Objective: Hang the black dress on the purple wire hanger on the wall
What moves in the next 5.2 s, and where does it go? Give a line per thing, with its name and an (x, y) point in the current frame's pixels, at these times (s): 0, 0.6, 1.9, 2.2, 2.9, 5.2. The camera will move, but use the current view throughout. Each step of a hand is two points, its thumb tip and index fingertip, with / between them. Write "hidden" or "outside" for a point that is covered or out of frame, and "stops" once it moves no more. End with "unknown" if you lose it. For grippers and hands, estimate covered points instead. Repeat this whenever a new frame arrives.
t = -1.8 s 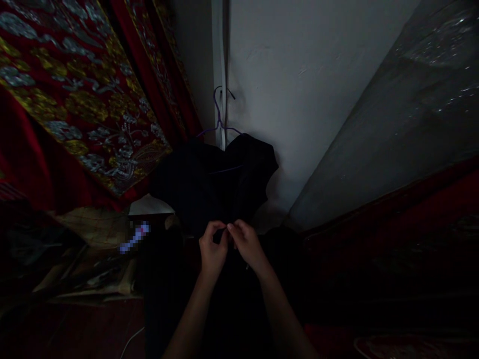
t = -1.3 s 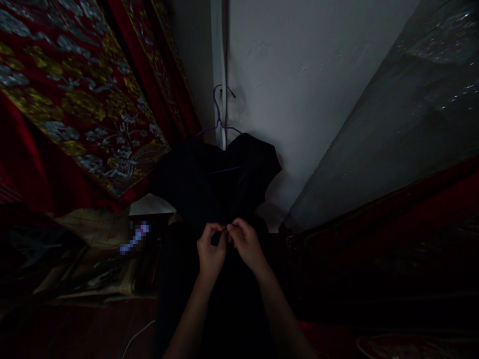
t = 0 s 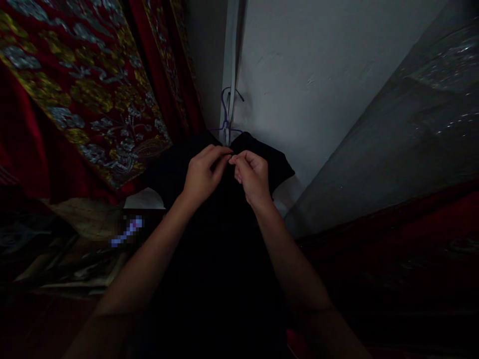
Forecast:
black dress: (223, 214) (205, 206) (246, 259) (218, 256) (210, 220) (228, 213)
left hand: (226, 159)/(230, 154) (140, 201)/(146, 204) (233, 249)/(236, 243) (189, 222)/(184, 224) unknown
right hand: (235, 157)/(233, 164) (216, 225)/(218, 232) unknown

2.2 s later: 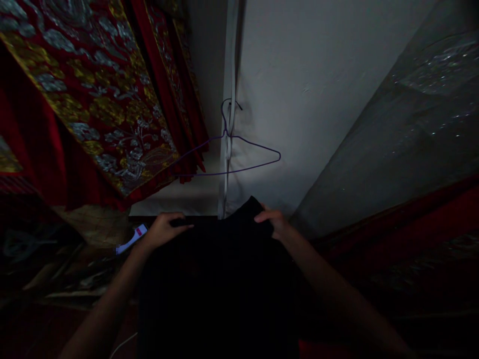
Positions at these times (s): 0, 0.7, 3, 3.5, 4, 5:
black dress: (223, 259) (214, 223) (231, 216) (239, 201) (204, 215) (223, 217)
purple wire hanger: (226, 140) (226, 140) (224, 133) (225, 131) (177, 160) (254, 142)
right hand: (255, 219)/(248, 214) (236, 175)/(234, 178) unknown

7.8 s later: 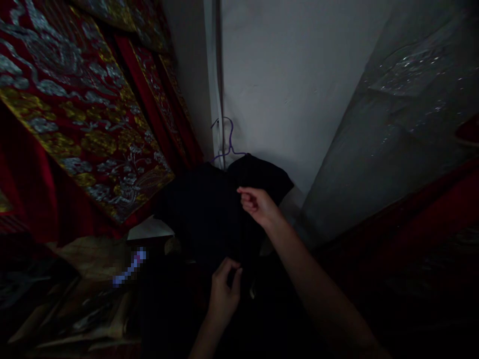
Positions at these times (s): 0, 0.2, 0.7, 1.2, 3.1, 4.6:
black dress: (221, 224) (223, 221) (223, 228) (220, 225) (223, 224) (226, 247)
left hand: (239, 266)/(240, 271) (238, 266)/(240, 270) (223, 183)/(225, 173) (180, 171)/(182, 171) unknown
right hand: (238, 190)/(240, 193) (237, 175)/(238, 178) (231, 180)/(235, 187) (223, 213)/(225, 217) (224, 259)/(228, 262) (236, 187)/(238, 196)

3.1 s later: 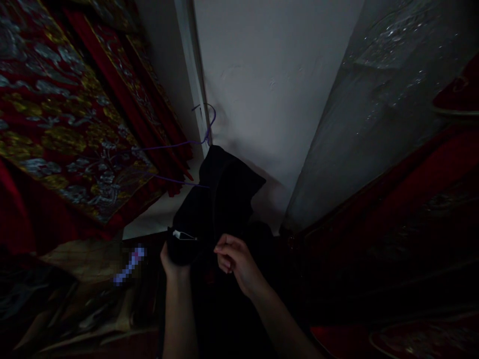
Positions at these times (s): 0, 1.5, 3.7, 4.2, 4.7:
black dress: (213, 214) (220, 236) hidden (221, 215) (240, 214)
purple wire hanger: (202, 144) (202, 144) hidden (215, 139) (196, 133)
right hand: (216, 248)/(220, 251) (226, 177)/(228, 186) unknown

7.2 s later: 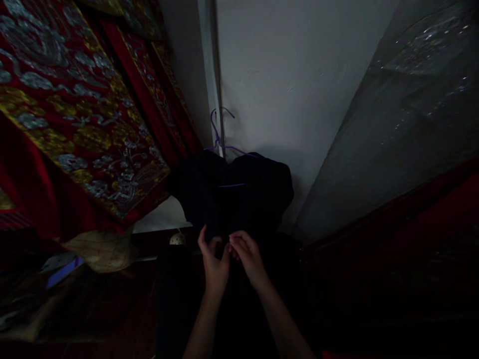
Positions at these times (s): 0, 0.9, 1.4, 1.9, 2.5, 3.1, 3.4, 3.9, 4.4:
black dress: (231, 219) (228, 217) (229, 217) (223, 217) (229, 217) (224, 219) (220, 215) (223, 217) (218, 214)
left hand: (228, 242)/(207, 227) (237, 250)/(241, 255) (238, 251)/(242, 256) (232, 251)/(235, 254) (242, 250)/(243, 254) (226, 191)/(231, 190) (200, 182)/(204, 183) (158, 223)/(162, 223) (144, 207)/(155, 205)
right hand: (231, 237)/(231, 240) (237, 242)/(242, 254) (238, 242)/(242, 256) (232, 244)/(233, 255) (233, 170)/(230, 179) (234, 193)/(233, 204) (226, 199)/(228, 208) (247, 231)/(248, 240) (248, 233)/(248, 243)

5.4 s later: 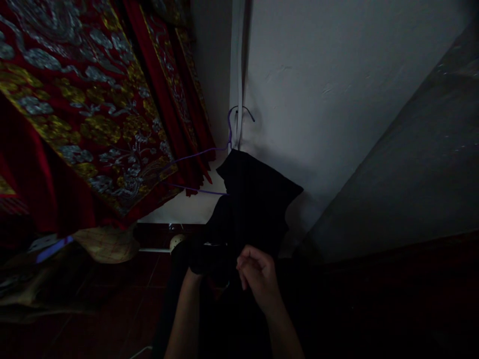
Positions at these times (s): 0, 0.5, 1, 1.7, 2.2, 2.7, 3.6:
black dress: (243, 224) (256, 229) (235, 269) (239, 259) (247, 263) (235, 297) (226, 236)
right hand: (238, 258)/(242, 270) (289, 237)/(287, 245) (226, 246)/(224, 251) (233, 258)/(240, 232) (248, 263)/(257, 235) (237, 273)/(240, 248) (264, 206)/(255, 204)

